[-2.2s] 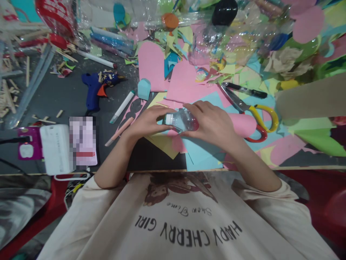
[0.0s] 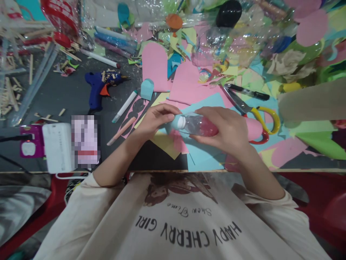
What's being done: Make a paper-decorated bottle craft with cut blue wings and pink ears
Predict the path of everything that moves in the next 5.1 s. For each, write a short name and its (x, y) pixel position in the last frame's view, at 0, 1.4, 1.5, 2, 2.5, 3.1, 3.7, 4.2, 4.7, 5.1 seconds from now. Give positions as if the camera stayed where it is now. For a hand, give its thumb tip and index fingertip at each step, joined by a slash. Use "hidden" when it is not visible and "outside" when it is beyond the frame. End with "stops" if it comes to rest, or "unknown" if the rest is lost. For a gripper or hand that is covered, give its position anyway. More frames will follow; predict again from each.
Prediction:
small light blue paper strip: (175, 123) (173, 119) (172, 118) (171, 117) stops
left hand: (177, 118)/(176, 117) (179, 128)/(169, 121) (180, 128)/(169, 121) (175, 121)/(166, 123) (169, 119)/(163, 125) (176, 120)/(167, 115) (171, 117)/(167, 122) (168, 116)/(165, 124) (168, 116)/(163, 127) (163, 116)/(169, 112)
right hand: (188, 133)/(191, 115) (183, 131)/(191, 110) (183, 130)/(190, 110) (182, 128)/(189, 108) (182, 129)/(189, 109) (184, 125)/(192, 107) (185, 127)/(192, 109) stops

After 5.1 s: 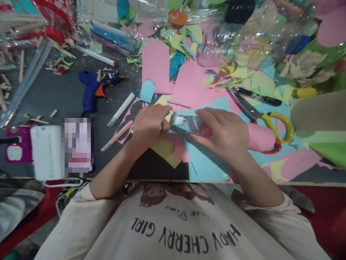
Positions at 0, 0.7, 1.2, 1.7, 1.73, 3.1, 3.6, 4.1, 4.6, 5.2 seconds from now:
clear plastic bottle wrapped in pink paper: (225, 129) (228, 127) (226, 110) (224, 111) (224, 111) (221, 120) (227, 115) (223, 117) (217, 122) (213, 123)
small light blue paper strip: (174, 120) (176, 117) (166, 109) (168, 109) (168, 109) (164, 124) (166, 112) (169, 112) (170, 110) (168, 107)
left hand: (164, 120)/(171, 116) (173, 116)/(168, 121) (168, 105)/(161, 112) (171, 109)/(162, 111) (171, 109)/(162, 112) (168, 112)/(163, 106) (164, 105)/(172, 105) (167, 111)/(175, 100) (167, 114)/(173, 103) (169, 117)/(175, 96)
right hand: (187, 133)/(194, 114) (189, 130)/(196, 111) (180, 120)/(186, 100) (181, 120)/(188, 102) (181, 120)/(188, 102) (184, 125)/(179, 112) (183, 121)/(193, 102) (183, 120)/(194, 102) (186, 126)/(192, 103) (182, 127)/(191, 100)

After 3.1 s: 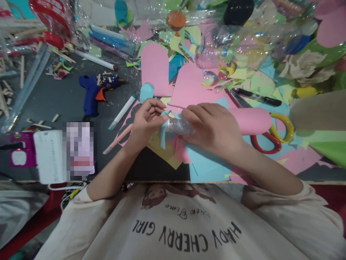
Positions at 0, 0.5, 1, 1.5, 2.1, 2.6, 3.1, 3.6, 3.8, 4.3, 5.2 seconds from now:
clear plastic bottle wrapped in pink paper: (221, 123) (227, 118) (222, 120) (216, 124) (213, 126) (213, 126) (210, 126) (230, 122) (231, 120) stops
small light blue paper strip: (164, 127) (166, 116) (169, 116) (170, 114) (168, 111) (168, 111) (166, 115) (170, 113) (171, 112) stops
left hand: (168, 116)/(163, 110) (164, 109)/(172, 108) (168, 115)/(175, 104) (167, 118)/(173, 107) (169, 121)/(175, 101) (169, 120)/(175, 103) (163, 114)/(170, 107) (171, 114)/(167, 111) (171, 115)/(167, 111) (170, 114)/(167, 109) (171, 119)/(170, 109)
right hand: (184, 128)/(179, 115) (183, 124)/(193, 105) (183, 123)/(194, 105) (186, 129)/(192, 106) (182, 130)/(190, 103) (186, 129)/(191, 108) (187, 130)/(189, 113) (191, 126)/(191, 113) (189, 125)/(190, 111) (188, 125)/(189, 111) (194, 122)/(185, 115)

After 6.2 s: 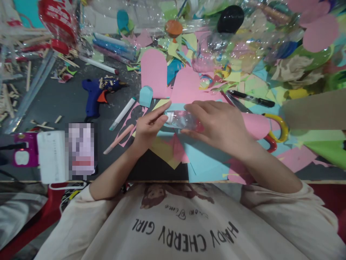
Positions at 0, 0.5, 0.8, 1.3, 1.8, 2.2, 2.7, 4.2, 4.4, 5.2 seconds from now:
clear plastic bottle wrapped in pink paper: (218, 121) (224, 121) (232, 115) (251, 72) stops
small light blue paper strip: (170, 111) (172, 111) (173, 112) (172, 119) (177, 120) stops
black pen: (251, 98) (251, 98) (251, 98) (251, 98) (251, 98) (249, 100) (238, 98) (208, 126) (206, 127) (205, 124)
left hand: (168, 115)/(171, 104) (171, 118)/(173, 106) (171, 119)/(174, 109) (168, 118)/(162, 101) (175, 125)/(177, 113) (182, 134)/(178, 112) (187, 136)/(179, 112) (185, 133)/(176, 109) stops
right hand: (183, 127)/(186, 115) (186, 128)/(187, 115) (192, 126)/(189, 111) (219, 76)/(224, 58) (247, 105)/(246, 96) (251, 107)/(249, 101) (218, 112)/(210, 98) (185, 122)/(189, 126) stops

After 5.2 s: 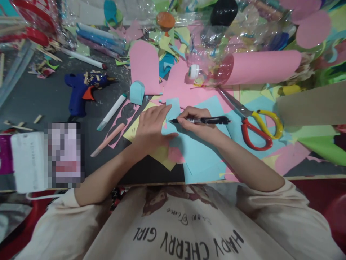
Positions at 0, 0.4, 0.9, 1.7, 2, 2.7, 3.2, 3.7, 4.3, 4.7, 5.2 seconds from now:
black pen: (200, 121) (201, 118) (199, 118) (200, 119) (201, 118) (212, 112) (208, 115) (214, 112) (204, 120) (204, 121) (207, 122)
right hand: (177, 121)/(182, 126) (177, 122)/(181, 127) (177, 120)/(180, 125) (179, 118)/(182, 124) (181, 118)/(184, 123) (188, 111)/(194, 119) (187, 113)/(192, 120) (191, 114)/(198, 121) (180, 123)/(186, 129) (182, 123)/(189, 129) (183, 123)/(190, 130)

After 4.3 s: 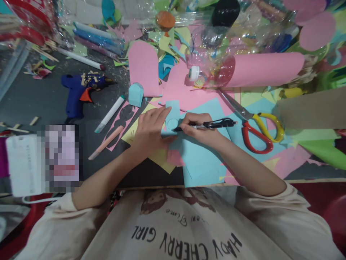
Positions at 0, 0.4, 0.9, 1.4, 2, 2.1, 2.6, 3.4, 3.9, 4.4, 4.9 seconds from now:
black pen: (204, 126) (205, 127) (208, 128) (211, 125) (213, 125) (213, 125) (215, 122) (214, 122) (200, 137) (207, 129) (217, 121)
right hand: (180, 126)/(186, 132) (182, 126)/(188, 132) (183, 126)/(190, 133) (187, 124)/(194, 130) (188, 122)/(195, 129) (188, 122)/(195, 129) (191, 118)/(197, 126) (189, 116)/(196, 126) (181, 131)/(171, 127) (188, 123)/(179, 112) (192, 111)/(186, 112)

